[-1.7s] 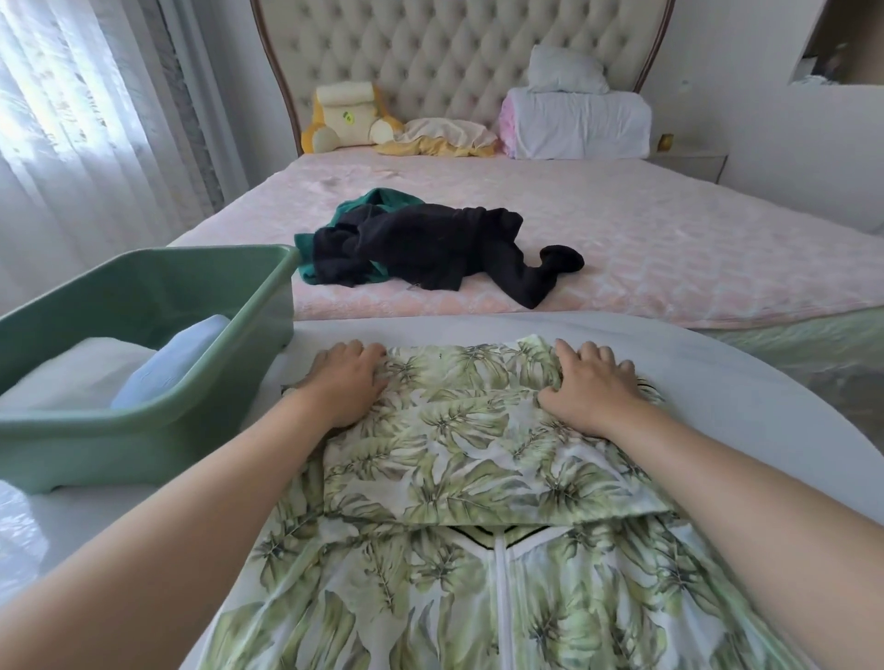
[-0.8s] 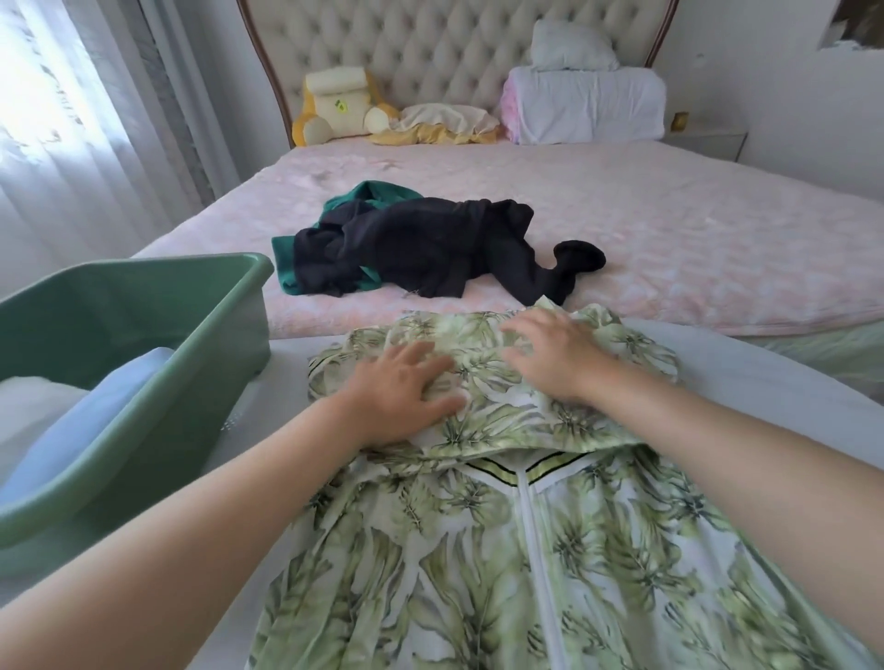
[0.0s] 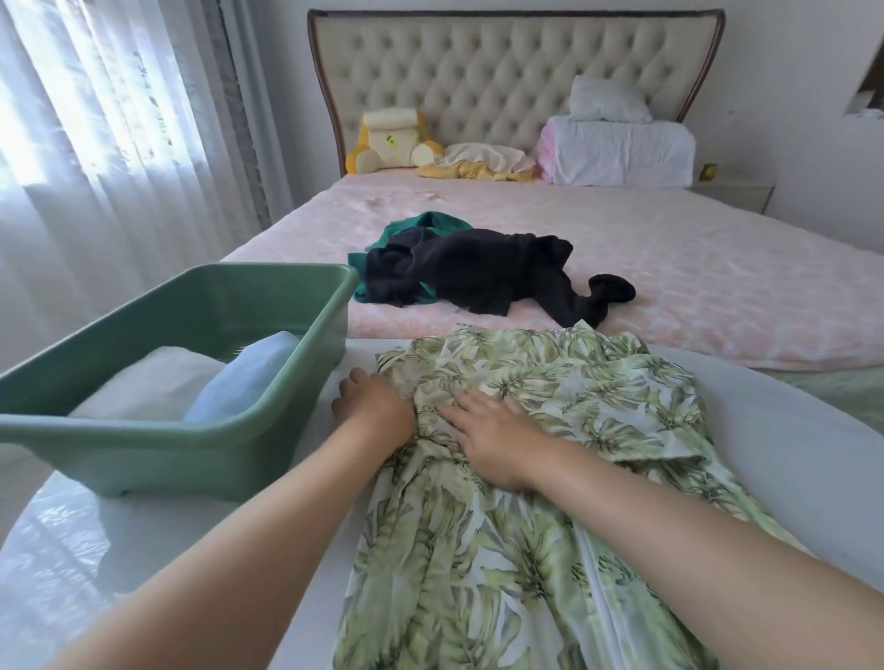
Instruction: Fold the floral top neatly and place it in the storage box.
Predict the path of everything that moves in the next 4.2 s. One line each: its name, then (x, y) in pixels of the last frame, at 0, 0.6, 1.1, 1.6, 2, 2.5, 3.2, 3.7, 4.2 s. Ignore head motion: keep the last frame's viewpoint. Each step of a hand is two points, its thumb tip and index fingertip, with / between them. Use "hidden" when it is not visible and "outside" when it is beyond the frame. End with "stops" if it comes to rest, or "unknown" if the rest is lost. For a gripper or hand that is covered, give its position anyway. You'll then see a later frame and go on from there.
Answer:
green floral top: (532, 497) (546, 487) (571, 485) (589, 483) (594, 482) (590, 484) (601, 541) (621, 579) (657, 578)
left hand: (396, 399)/(375, 389) (463, 343)/(479, 333) (462, 356)/(487, 356) (529, 396)/(519, 363) (522, 380)/(509, 343) (513, 381)/(492, 353) (524, 532)/(467, 538) (574, 513)/(543, 533) (575, 569)/(591, 558)
right hand: (458, 431)/(439, 396) (514, 369)/(507, 344) (538, 370)/(543, 340) (534, 385)/(521, 347) (528, 389)/(539, 346) (524, 386)/(544, 350) (542, 541)/(559, 519) (571, 485)/(541, 525) (640, 510)/(646, 476)

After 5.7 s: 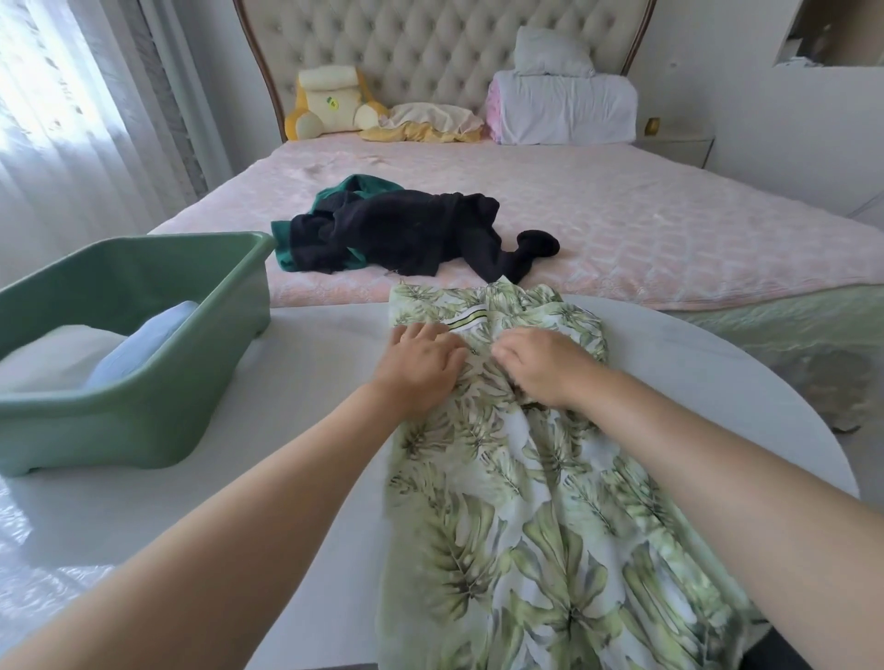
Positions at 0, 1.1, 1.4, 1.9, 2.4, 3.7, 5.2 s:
green floral top: (518, 463) (493, 444) (469, 442) (453, 432) (454, 428) (453, 426) (433, 462)
left hand: (461, 345)/(465, 342) (461, 267)/(461, 276) (419, 316)/(416, 321) (433, 303)/(454, 293) (404, 312)/(405, 291) (400, 336)/(415, 316) (362, 440)/(395, 411)
right hand: (494, 346)/(495, 361) (495, 299)/(498, 291) (468, 317)/(444, 309) (436, 323)/(437, 287) (455, 312)/(461, 295) (420, 354)/(438, 363) (428, 504)/(403, 522)

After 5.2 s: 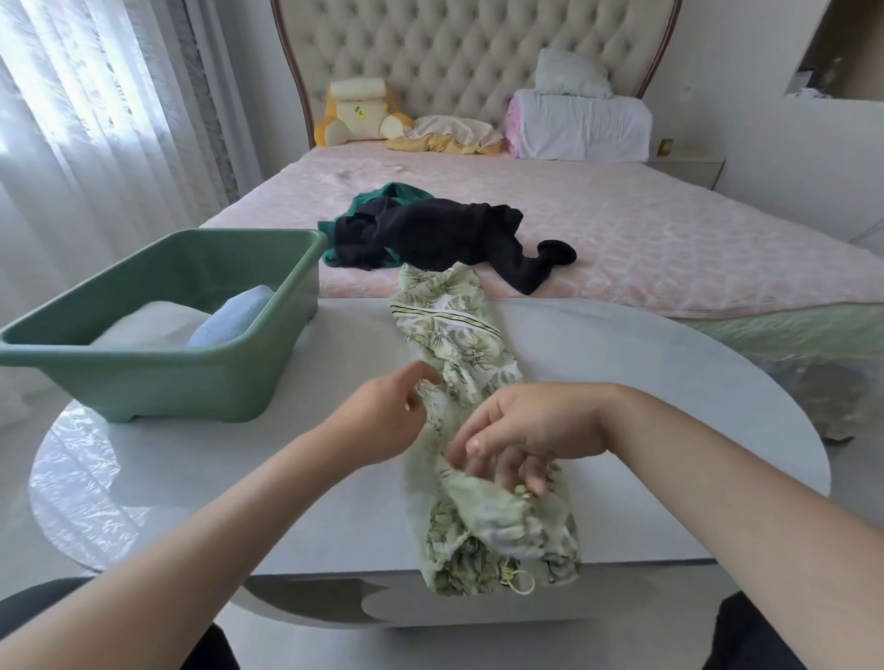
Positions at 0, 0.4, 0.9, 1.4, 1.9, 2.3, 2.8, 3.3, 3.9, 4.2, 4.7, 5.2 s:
green floral top: (477, 421) (466, 437) (466, 432) (466, 431) (465, 430) (462, 416) (460, 422) (460, 417) (455, 366) (451, 357) (453, 359) (448, 343)
left hand: (416, 403)/(443, 382) (424, 493)/(418, 498) (448, 401)/(452, 364) (454, 345)/(463, 330) (445, 367)/(412, 323) (458, 473)/(457, 401) (462, 516)/(477, 471) (435, 499)/(456, 478) (434, 372)/(455, 362) (457, 422)/(456, 375) (454, 432)/(447, 368) (422, 409)/(435, 396)
right hand: (475, 450)/(454, 464) (475, 418)/(466, 407) (456, 418)/(457, 362) (444, 399)/(453, 335) (452, 388)/(462, 340) (450, 445)/(447, 386) (485, 485)/(464, 456) (510, 585)/(470, 459) (486, 384)/(498, 345) (465, 403)/(454, 371) (475, 416)/(462, 356) (503, 407)/(470, 387)

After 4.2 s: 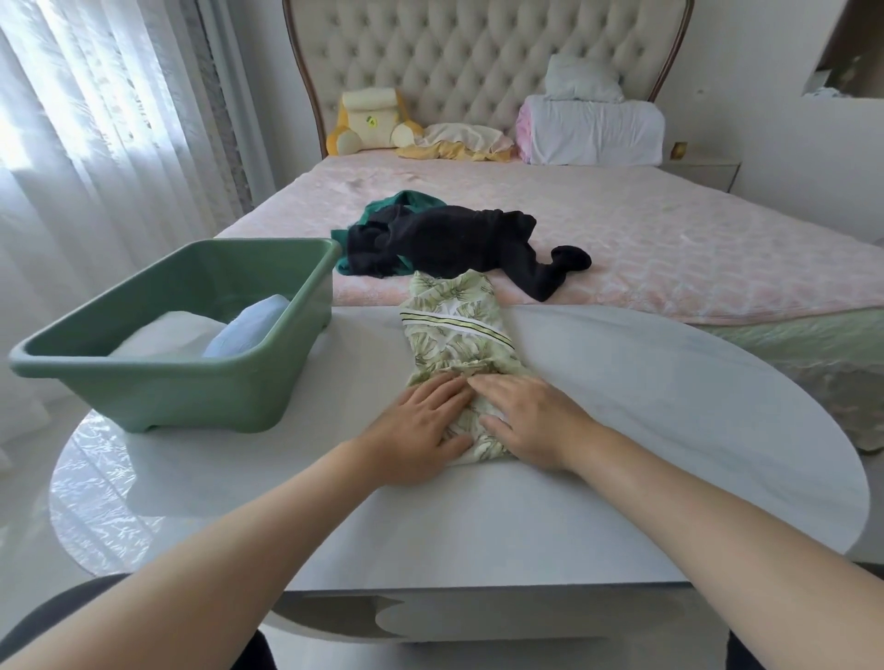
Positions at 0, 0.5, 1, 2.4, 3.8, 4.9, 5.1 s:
green floral top: (467, 366) (469, 368) (463, 351) (473, 366) (487, 399) (490, 397) (498, 402)
left hand: (474, 432)/(472, 384) (471, 443)/(462, 377) (438, 419)/(450, 406) (442, 419)/(447, 413) (466, 409)/(448, 404) (468, 439)/(466, 409) (462, 398)/(453, 395)
right hand: (481, 413)/(470, 380) (492, 426)/(477, 365) (520, 417)/(486, 396) (524, 407)/(527, 418) (542, 408)/(552, 411) (526, 439)/(508, 385) (527, 407)/(540, 406)

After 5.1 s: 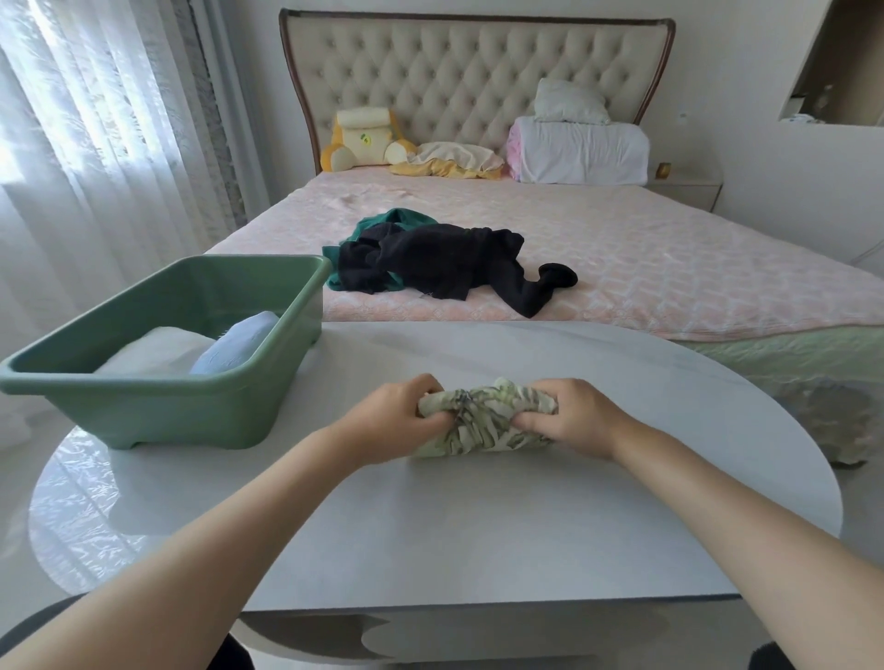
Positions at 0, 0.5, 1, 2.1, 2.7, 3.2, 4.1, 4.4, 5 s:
green floral top: (483, 419) (484, 412) (463, 418) (456, 416) (354, 298) (171, 295) (177, 307) (203, 291) (205, 308)
left hand: (448, 414)/(439, 412) (462, 390)/(468, 383) (439, 399)/(445, 388) (427, 424)/(438, 402) (305, 300)/(340, 266) (112, 297)/(144, 262) (154, 318)/(161, 307) (172, 307)/(188, 288) (152, 302)/(165, 269)
right hand: (511, 424)/(525, 423) (505, 389)/(484, 350) (504, 443)/(471, 380) (468, 429)/(459, 389) (401, 309)/(373, 277) (213, 290)/(191, 291) (139, 306)/(216, 273) (201, 296)/(232, 260) (169, 314)/(180, 290)

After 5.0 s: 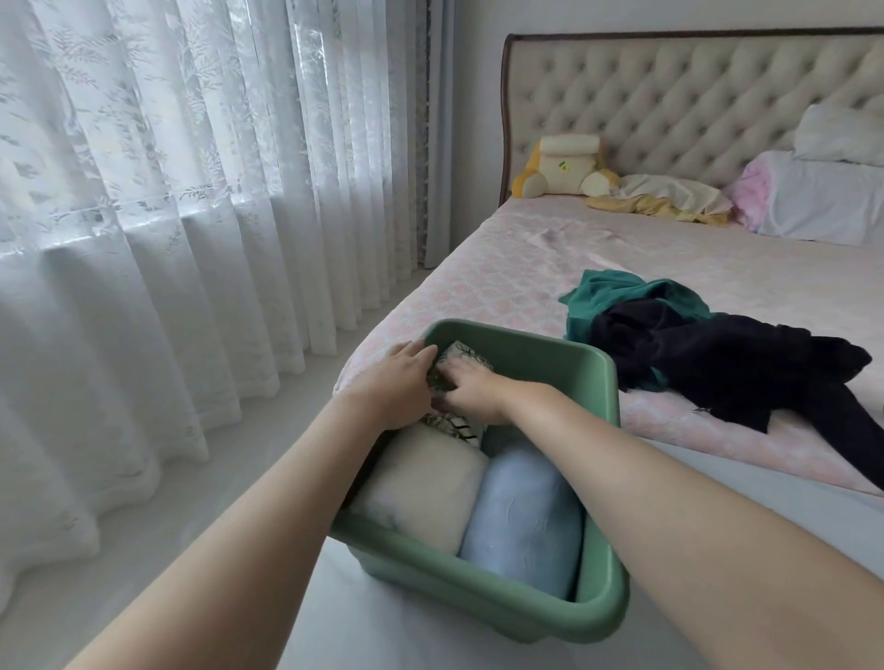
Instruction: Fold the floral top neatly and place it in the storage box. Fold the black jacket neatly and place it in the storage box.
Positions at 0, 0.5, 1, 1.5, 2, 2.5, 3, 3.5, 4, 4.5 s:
green floral top: (456, 387) (460, 381) (457, 380) (464, 389) (473, 398) stops
black jacket: (739, 366) (739, 366) (739, 366) (739, 366) (739, 366) (770, 388) (811, 533) outside outside outside
left hand: (419, 383)/(432, 340) (412, 381)/(429, 351) (413, 381)/(436, 345) (600, 325)/(598, 309) (697, 367)/(697, 321) (701, 387)/(697, 366) (817, 573)/(825, 544) outside outside/(804, 608) (756, 624)/(759, 626)
right hand: (429, 396)/(434, 360) (414, 412)/(433, 364) (415, 414)/(434, 366) (631, 341)/(614, 346) (746, 377)/(749, 305) (746, 370)/(770, 406) outside outside outside outside

